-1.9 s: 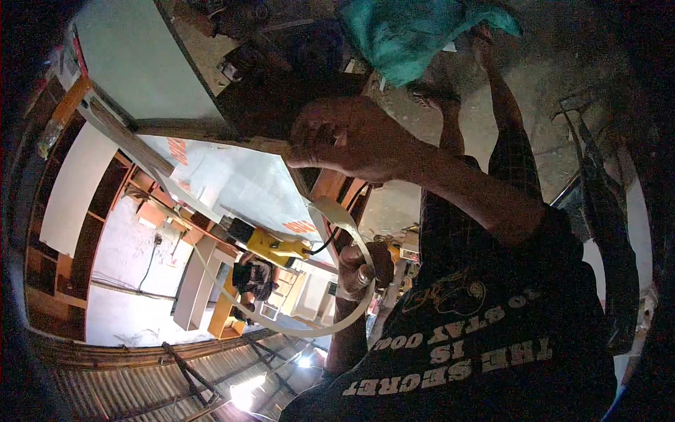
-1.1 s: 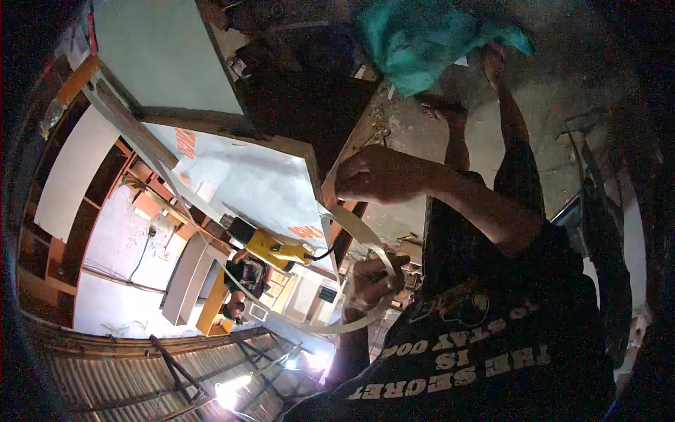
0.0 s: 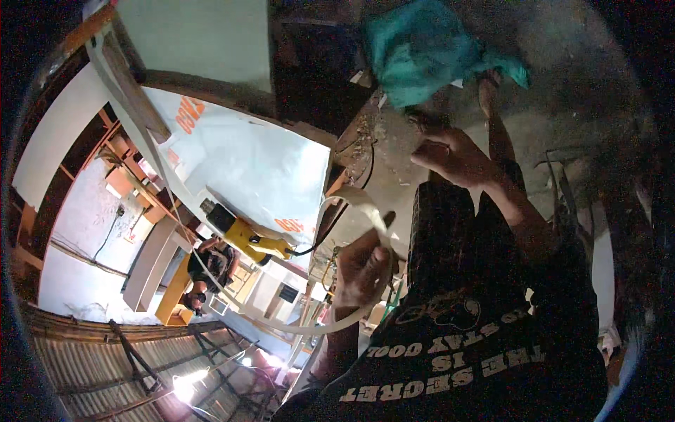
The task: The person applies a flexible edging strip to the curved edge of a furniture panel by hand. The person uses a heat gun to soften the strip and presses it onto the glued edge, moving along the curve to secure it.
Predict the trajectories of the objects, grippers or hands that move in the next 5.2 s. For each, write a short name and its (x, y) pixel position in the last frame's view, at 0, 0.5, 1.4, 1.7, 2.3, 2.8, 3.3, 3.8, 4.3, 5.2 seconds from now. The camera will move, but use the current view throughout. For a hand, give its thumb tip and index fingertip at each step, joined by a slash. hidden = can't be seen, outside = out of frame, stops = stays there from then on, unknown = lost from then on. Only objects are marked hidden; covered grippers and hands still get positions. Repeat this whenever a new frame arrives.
yellow heat gun: (243, 237) (243, 237) (243, 237) (243, 237) (243, 237) (243, 237) (243, 237) (250, 209) (553, 296) (420, 145)
cream flexible edging strip: (322, 330) (307, 362) hidden hidden hidden (43, 181) (61, 146) (87, 369) (87, 369) outside
left hand: (378, 246)/(389, 225) (366, 202)/(386, 186) (352, 169)/(361, 144) (356, 159)/(363, 141) (376, 144)/(372, 130) (360, 226)/(362, 202) (276, 234)/(285, 222) (302, 225)/(281, 212) (391, 292)/(351, 275) (365, 56)/(311, 48)
right hand: (415, 156)/(415, 150) (442, 158)/(443, 140) (359, 34)/(363, 46) (330, 30)/(339, 32) (312, 24)/(323, 25) (300, 27)/(327, 20) (371, 11)/(392, 10) (297, 273)/(285, 259) (490, 264)/(500, 242) (419, 213)/(416, 199)

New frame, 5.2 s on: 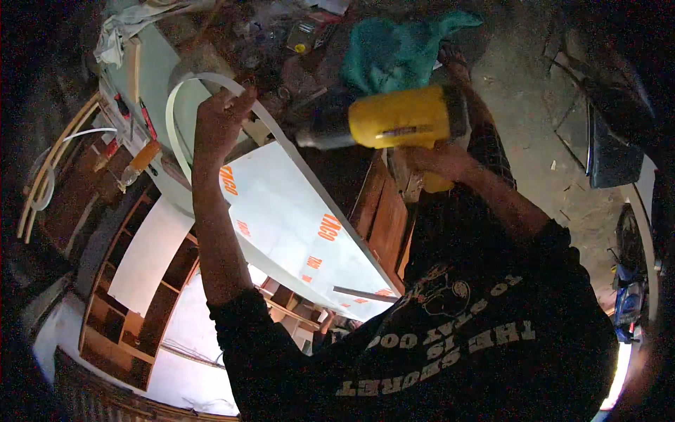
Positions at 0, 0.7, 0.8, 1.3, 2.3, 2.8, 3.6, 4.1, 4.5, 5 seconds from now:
yellow heat gun: (395, 119) (383, 124) (386, 117) (378, 116) (371, 116) (364, 102) (358, 123) (347, 124) (347, 114) (378, 114)
cream flexible edging strip: (181, 81) (189, 82) (190, 73) (191, 70) (192, 67) (182, 77) (188, 73) (189, 66) (186, 71) (214, 249)
left hand: (254, 91)/(247, 107) (255, 89)/(254, 94) (255, 87)/(255, 89) (260, 84)/(254, 98) (257, 83)/(252, 102) (252, 93)/(247, 103) (250, 92)/(243, 108) (244, 91)/(238, 107) (227, 100)/(225, 112) (288, 267)/(291, 263)
right hand: (400, 156)/(398, 151) (395, 155)/(393, 147) (394, 155)/(394, 147) (390, 153)/(391, 154) (393, 157)/(393, 144) (387, 144)/(389, 137) (386, 167)/(387, 154) (386, 164)/(383, 147) (383, 154)/(395, 158) (396, 163)/(401, 160)

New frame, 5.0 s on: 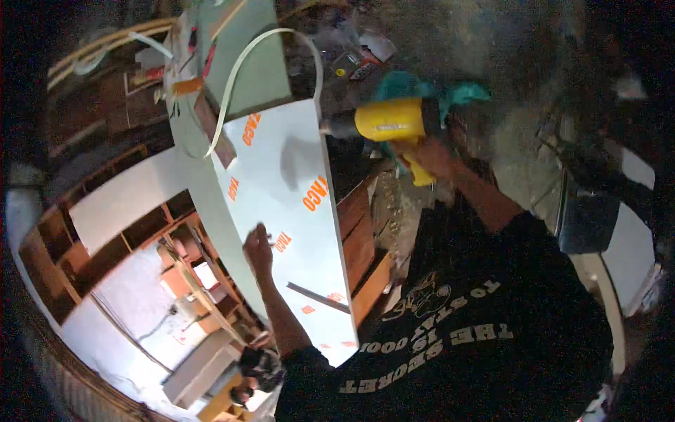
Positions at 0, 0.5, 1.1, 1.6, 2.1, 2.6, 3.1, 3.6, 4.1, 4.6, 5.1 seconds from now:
yellow heat gun: (386, 120) (390, 249) (398, 255) (391, 301) (397, 370) (416, 355) (398, 357) (413, 361) (425, 380) (414, 392) (414, 395)
long white wooden block: (319, 298) (319, 298) (319, 298) (319, 298) (319, 298) (303, 296) (325, 79) (341, 203) (356, 314) (364, 352) (364, 368)
left hand: (261, 227)/(264, 230) (368, 354)/(375, 350) (451, 344)/(457, 341) (434, 350)/(441, 345) (393, 375)/(393, 361) (401, 363)/(402, 351) (386, 355)/(392, 345) (407, 368)/(410, 358) (419, 384)/(421, 374) (411, 396)/(413, 387) (411, 398)/(414, 391)
right hand: (390, 148)/(394, 151) (397, 264)/(398, 261) (403, 269)/(406, 266) (402, 313)/(402, 306) (403, 357)/(388, 360) (321, 295)/(314, 283) (335, 95)/(341, 82) (346, 206)/(352, 199) (358, 312)/(361, 308) (366, 351)/(369, 348) (367, 368)/(369, 367)

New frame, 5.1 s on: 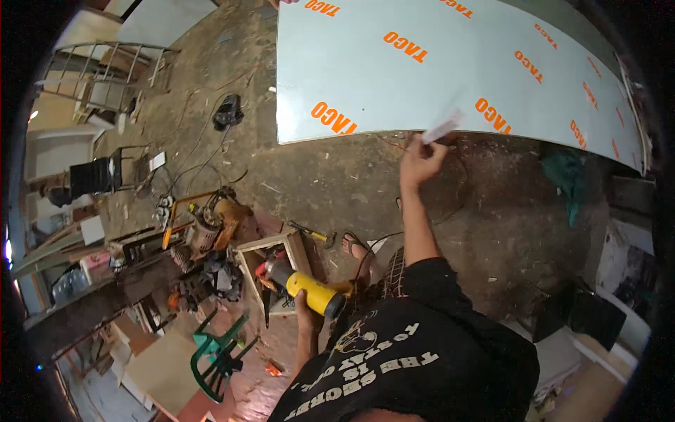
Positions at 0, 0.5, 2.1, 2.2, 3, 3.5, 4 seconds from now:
yellow heat gun: (308, 291) (282, 308) (304, 236) (302, 229) (413, 234) (544, 282) (576, 284)
long white wooden block: (439, 131) (298, 124) (468, 116) (419, 74) (385, 57) stops
left hand: (299, 291)/(311, 281) (271, 307)/(286, 298) (294, 229)/(305, 226) (295, 224)/(307, 221) (418, 234)/(421, 235) (552, 282)/(545, 284) (593, 284)/(586, 283)
right hand: (417, 137)/(427, 143) (309, 147)/(315, 149) (481, 118)/(486, 116) (427, 76)/(431, 72) (451, 272)/(452, 270) (522, 307)/(539, 303) (565, 298)/(565, 279)

